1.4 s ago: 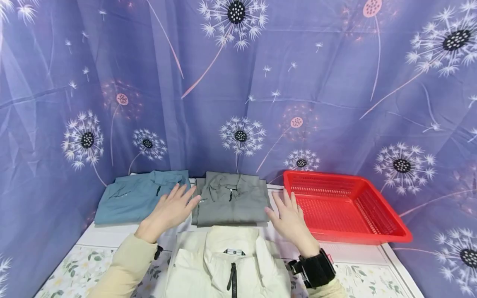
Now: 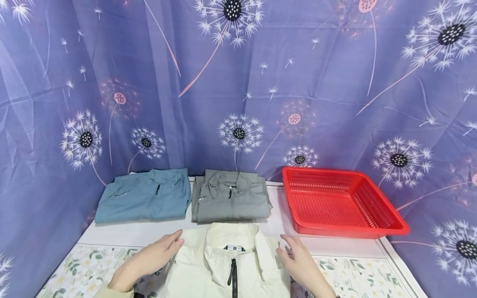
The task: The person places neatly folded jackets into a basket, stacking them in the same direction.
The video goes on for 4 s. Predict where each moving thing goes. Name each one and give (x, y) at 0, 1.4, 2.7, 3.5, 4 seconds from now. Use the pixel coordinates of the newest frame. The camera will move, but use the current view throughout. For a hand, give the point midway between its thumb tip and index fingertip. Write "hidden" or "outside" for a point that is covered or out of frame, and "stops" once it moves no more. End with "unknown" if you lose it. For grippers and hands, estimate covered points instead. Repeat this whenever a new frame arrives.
folded cream jacket: (230, 269) (230, 269) (230, 272) (237, 267) (250, 249)
left hand: (185, 235) (190, 257) (189, 259) (197, 247) (209, 218)
right hand: (281, 241) (277, 260) (277, 264) (284, 251) (300, 224)

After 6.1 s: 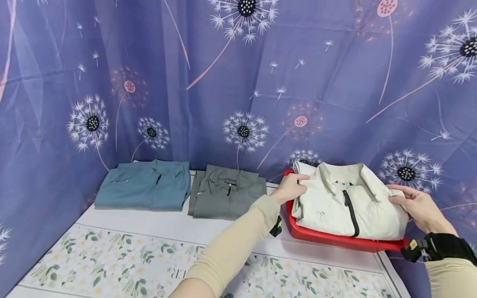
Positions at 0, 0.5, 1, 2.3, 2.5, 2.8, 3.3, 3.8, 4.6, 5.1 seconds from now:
folded cream jacket: (349, 204) (344, 206) (345, 209) (336, 211) stops
left hand: (309, 182) (307, 187) (307, 200) unknown
right hand: (388, 191) (382, 194) (382, 200) unknown

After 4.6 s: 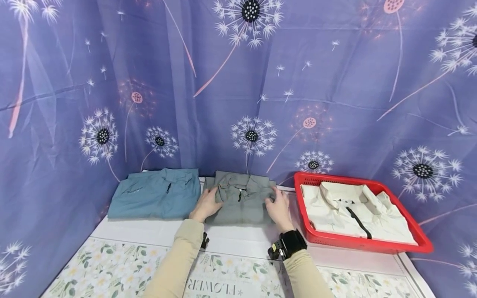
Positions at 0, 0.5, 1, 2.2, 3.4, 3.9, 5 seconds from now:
folded gray jacket: (241, 199) (241, 199) (239, 200) (239, 200) (241, 196) (268, 192) (349, 194)
left hand: (222, 195) (223, 195) (222, 192) (221, 194) (223, 186) (246, 177) (323, 180)
right hand: (272, 193) (270, 196) (268, 195) (266, 197) (271, 185) (300, 179) (384, 183)

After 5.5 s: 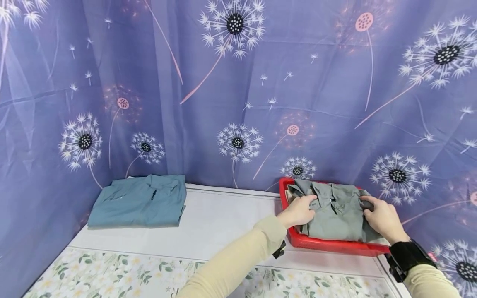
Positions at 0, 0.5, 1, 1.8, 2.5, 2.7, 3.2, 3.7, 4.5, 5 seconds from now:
folded gray jacket: (335, 212) (329, 212) (327, 212) (322, 210) stops
left hand: (318, 202) (308, 222) (310, 221) (305, 212) (262, 206) (239, 207) (187, 208) (142, 196) (117, 197) (118, 199)
right hand: (367, 203) (360, 219) (356, 216) (326, 190) (275, 194) (260, 200) (223, 203) (197, 199) (180, 198) (173, 201)

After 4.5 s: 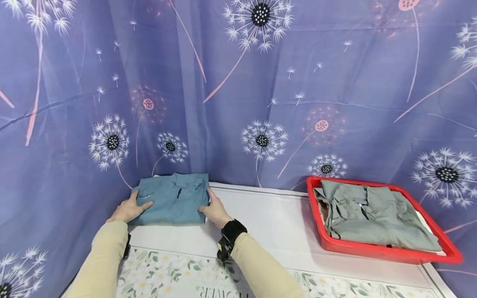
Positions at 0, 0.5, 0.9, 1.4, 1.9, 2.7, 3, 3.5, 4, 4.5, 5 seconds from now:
folded blue jacket: (169, 199) (169, 201) (169, 203) (174, 205) (194, 199) (267, 204) (294, 198) (344, 192) (374, 201) (383, 208) (377, 209)
left hand: (146, 195) (146, 197) (148, 203) (154, 204) (171, 195) (234, 194) (258, 189) (303, 185) (336, 196) (345, 202) (339, 220)
right hand: (205, 198) (198, 200) (201, 202) (210, 200) (228, 195) (308, 208) (337, 203) (388, 196) (418, 201) (428, 211) (413, 222)

